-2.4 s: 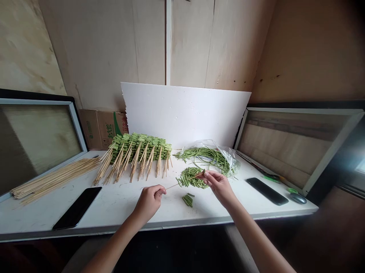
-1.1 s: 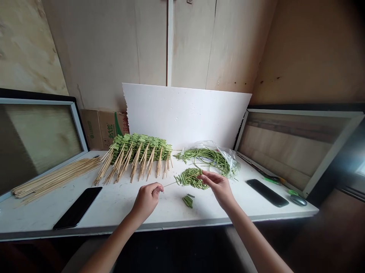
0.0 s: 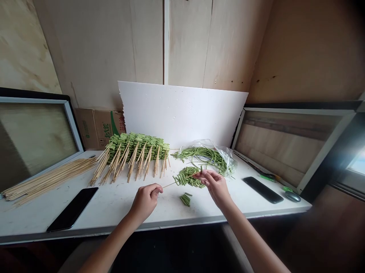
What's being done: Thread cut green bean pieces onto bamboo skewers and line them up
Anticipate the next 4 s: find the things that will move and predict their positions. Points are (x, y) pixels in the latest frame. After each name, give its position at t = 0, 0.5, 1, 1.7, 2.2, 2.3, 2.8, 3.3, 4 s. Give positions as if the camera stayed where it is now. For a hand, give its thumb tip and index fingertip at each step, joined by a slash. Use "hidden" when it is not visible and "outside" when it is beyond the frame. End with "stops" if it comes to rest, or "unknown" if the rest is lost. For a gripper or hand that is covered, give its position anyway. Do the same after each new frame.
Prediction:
right hand: (203, 171)/(200, 173) (202, 173)/(198, 175) (202, 172)/(200, 174) (197, 176)/(196, 177) (189, 181)/(188, 184) (187, 182)/(186, 184) (188, 180)/(186, 181) (194, 177)/(191, 177) (199, 174)/(198, 172)

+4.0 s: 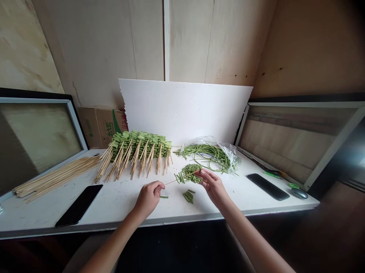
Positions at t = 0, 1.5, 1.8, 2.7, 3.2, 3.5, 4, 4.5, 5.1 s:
bamboo skewer with bean pieces: (174, 181) (174, 181) (174, 182) (177, 184) (156, 167) (156, 166) (162, 168) (167, 175) (168, 178)
cut green bean piece: (199, 172) (201, 172) (201, 173) (189, 182) hidden hidden hidden hidden hidden
cut green bean piece: (164, 197) (164, 197) (164, 197) (164, 197) (162, 196) (167, 186) (183, 179) (197, 170) (198, 170)
left hand: (161, 186)/(164, 190) (158, 187)/(164, 189) (156, 188)/(163, 190) (159, 189)/(166, 190) (145, 173)/(150, 176) (145, 173)/(149, 176) (149, 175)/(152, 179) (152, 179)/(156, 182) (154, 181)/(157, 185)
right hand: (202, 172)/(200, 169) (203, 171)/(201, 171) (201, 173)/(199, 173) (190, 180)/(188, 180) (165, 197)/(163, 197) (170, 188)/(167, 187) (187, 179)/(183, 181) (200, 169)/(195, 167) (200, 169)/(196, 169)

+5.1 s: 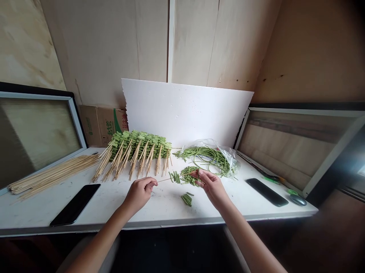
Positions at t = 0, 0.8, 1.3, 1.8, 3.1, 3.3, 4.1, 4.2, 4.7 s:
cut green bean piece: (198, 173) (196, 175) (194, 176) (190, 176) hidden hidden hidden hidden hidden
cut green bean piece: hidden hidden hidden hidden (190, 194) (190, 194) (200, 172) stops
left hand: (153, 182)/(156, 187) (150, 183)/(156, 186) (148, 186)/(156, 187) (148, 189)/(154, 191) (154, 185)/(158, 189) (155, 185)/(159, 189) (158, 186)/(162, 190) stops
right hand: (200, 171)/(196, 172) (198, 174)/(195, 173) (196, 175)/(194, 174) (194, 178)/(191, 176) (189, 185)/(188, 183) (188, 193)/(192, 193) (204, 171)/(199, 173) stops

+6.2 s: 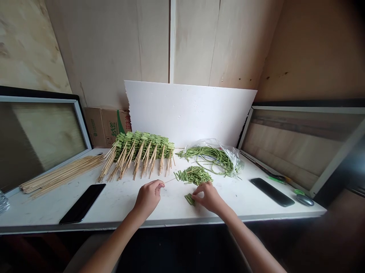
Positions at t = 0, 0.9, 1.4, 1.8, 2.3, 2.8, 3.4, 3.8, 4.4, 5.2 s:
cut green bean piece: (192, 196) (205, 172) (205, 172) (204, 172) (203, 174) (194, 180) hidden hidden hidden hidden
cut green bean piece: hidden (192, 197) (192, 197) (192, 197) (192, 197) (192, 197) (191, 197) (197, 180) (204, 173) (202, 173)
right hand: (190, 194)/(194, 195) (208, 172)/(204, 172) (208, 170)/(202, 173) (206, 171)/(203, 172) (204, 174)/(202, 174) (194, 180)/(193, 182) (192, 196)/(192, 198) (196, 182)/(196, 181) (207, 172)/(202, 172) (204, 172)/(201, 173)

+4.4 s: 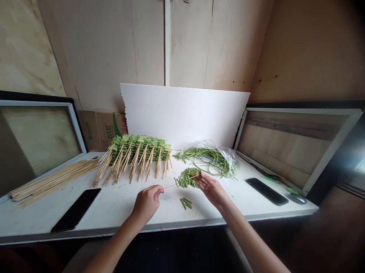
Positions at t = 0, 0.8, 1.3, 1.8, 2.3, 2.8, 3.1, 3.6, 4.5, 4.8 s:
cut green bean piece: (200, 174) (198, 175) (196, 176) (190, 183) hidden hidden hidden hidden hidden hidden
cut green bean piece: (188, 201) (188, 201) (188, 201) (188, 201) (186, 200) (188, 190) (200, 176) (199, 175) (198, 176) (197, 178)
right hand: (203, 173)/(198, 174) (200, 174)/(197, 174) (198, 176)/(195, 176) (192, 181)/(191, 181) (186, 197)/(187, 199) (189, 191)/(188, 190) (201, 176)/(199, 179) (203, 173)/(197, 176) (199, 176)/(194, 177) (197, 177)/(193, 178)

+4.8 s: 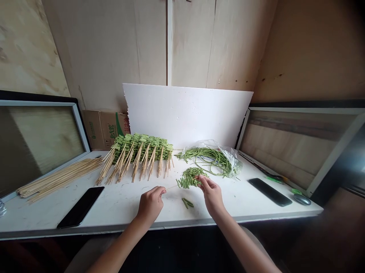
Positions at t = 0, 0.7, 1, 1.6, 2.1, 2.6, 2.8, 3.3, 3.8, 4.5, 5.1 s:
bamboo skewer with bean pieces: (176, 186) (172, 179) (172, 180) (176, 184) (176, 185) stops
cut green bean piece: (188, 202) (188, 201) (187, 194) (201, 175) (201, 175) (201, 175) (201, 175) (202, 176) (201, 177) (201, 176) (195, 181)
left hand: (159, 193)/(166, 194) (156, 187)/(162, 188) (156, 188)/(162, 189) (161, 191)/(166, 193) stops
right hand: (200, 177)/(196, 178) (189, 200)/(189, 202) (189, 194)/(188, 195) (204, 173)/(200, 174) (204, 174)/(201, 175) (204, 173)/(201, 175) (203, 174)/(201, 175) (204, 174)/(201, 175) (203, 175)/(202, 177) (202, 175)/(200, 176) (196, 179)/(195, 180)

